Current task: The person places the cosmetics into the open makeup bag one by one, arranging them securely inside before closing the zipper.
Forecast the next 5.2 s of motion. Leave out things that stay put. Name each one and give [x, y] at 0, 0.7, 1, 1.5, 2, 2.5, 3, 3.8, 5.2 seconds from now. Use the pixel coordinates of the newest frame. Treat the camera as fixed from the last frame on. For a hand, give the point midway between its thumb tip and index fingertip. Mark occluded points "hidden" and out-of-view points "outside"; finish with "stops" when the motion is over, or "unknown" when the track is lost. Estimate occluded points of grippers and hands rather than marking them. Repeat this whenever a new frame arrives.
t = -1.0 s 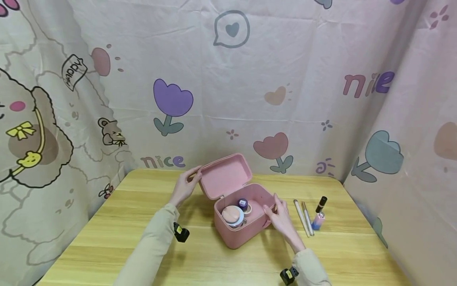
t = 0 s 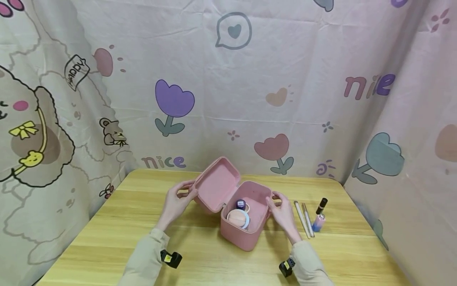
white makeup brush: [302, 218] [302, 218] [302, 218] [302, 218] [302, 218] [302, 218] [302, 218] hidden [293, 204]
left hand: [191, 187] [189, 197] [189, 200] [188, 192] [190, 194] stops
right hand: [267, 197] [262, 203] [262, 202] [262, 200] [261, 199] [262, 199] [270, 199] [292, 217] [295, 215]

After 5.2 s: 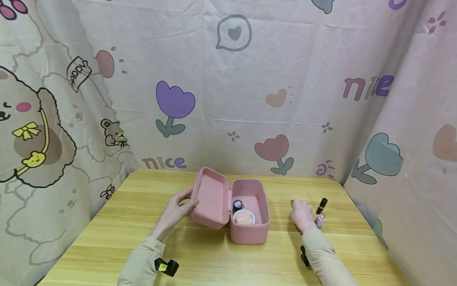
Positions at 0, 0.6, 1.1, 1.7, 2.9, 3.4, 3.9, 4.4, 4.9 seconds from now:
white makeup brush: [293, 204] [289, 211] [284, 205] [278, 194] [254, 188] [253, 193] [253, 195] [249, 212] [249, 212]
right hand: [295, 215] [284, 205] [278, 199] [271, 187] [246, 182] [246, 188] [248, 189] [250, 187] [257, 181]

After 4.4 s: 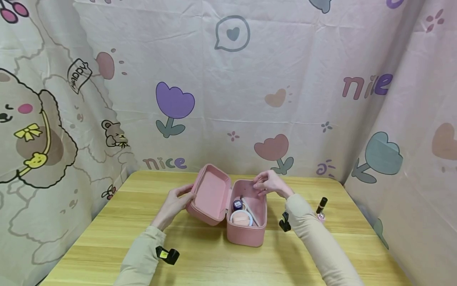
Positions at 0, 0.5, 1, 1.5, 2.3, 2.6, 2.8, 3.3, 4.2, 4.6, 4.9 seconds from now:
slim silver cosmetic pencil: [307, 218] [307, 218] [307, 218] [307, 218] [305, 211] [304, 210] [302, 211] [292, 214] [292, 217] [291, 214] [288, 211]
right hand: [250, 186] [257, 181] [273, 190] [285, 206] [287, 212] [287, 212] [289, 213] [289, 224] [290, 216] [288, 213] [284, 209]

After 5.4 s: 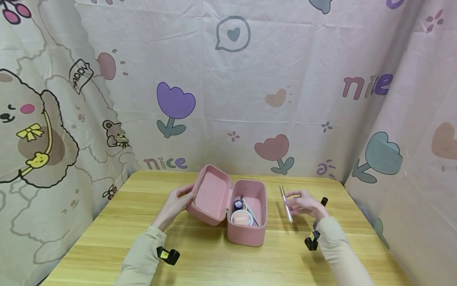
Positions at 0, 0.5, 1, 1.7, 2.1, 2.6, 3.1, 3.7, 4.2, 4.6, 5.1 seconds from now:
slim silver cosmetic pencil: [286, 204] [283, 193] [274, 185] [256, 187] [254, 189] [249, 209] stops
right hand: [282, 203] [278, 191] [268, 184] [251, 186] [249, 190] [252, 188] [254, 187] [266, 187] [287, 192] [314, 195] [326, 204]

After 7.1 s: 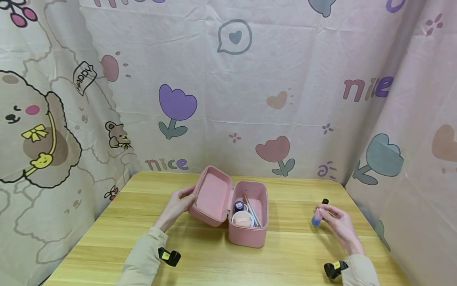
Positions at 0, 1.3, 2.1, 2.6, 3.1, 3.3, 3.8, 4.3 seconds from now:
pink and blue bottle: [318, 217] [288, 189] [272, 182] [260, 184] [256, 188] [255, 190] [253, 195] [254, 196]
right hand: [316, 211] [285, 182] [269, 172] [258, 176] [252, 182] [250, 185] [248, 191] [247, 192]

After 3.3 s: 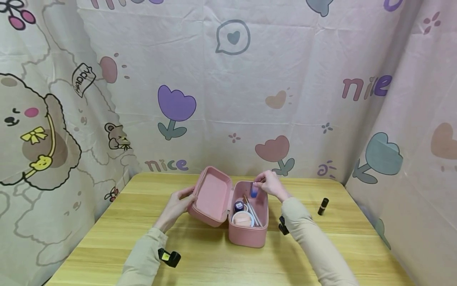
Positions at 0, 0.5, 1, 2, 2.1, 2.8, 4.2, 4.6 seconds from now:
right hand: [250, 185] [248, 191] [247, 193] [261, 185] [267, 184] [310, 186] [323, 198] [323, 200]

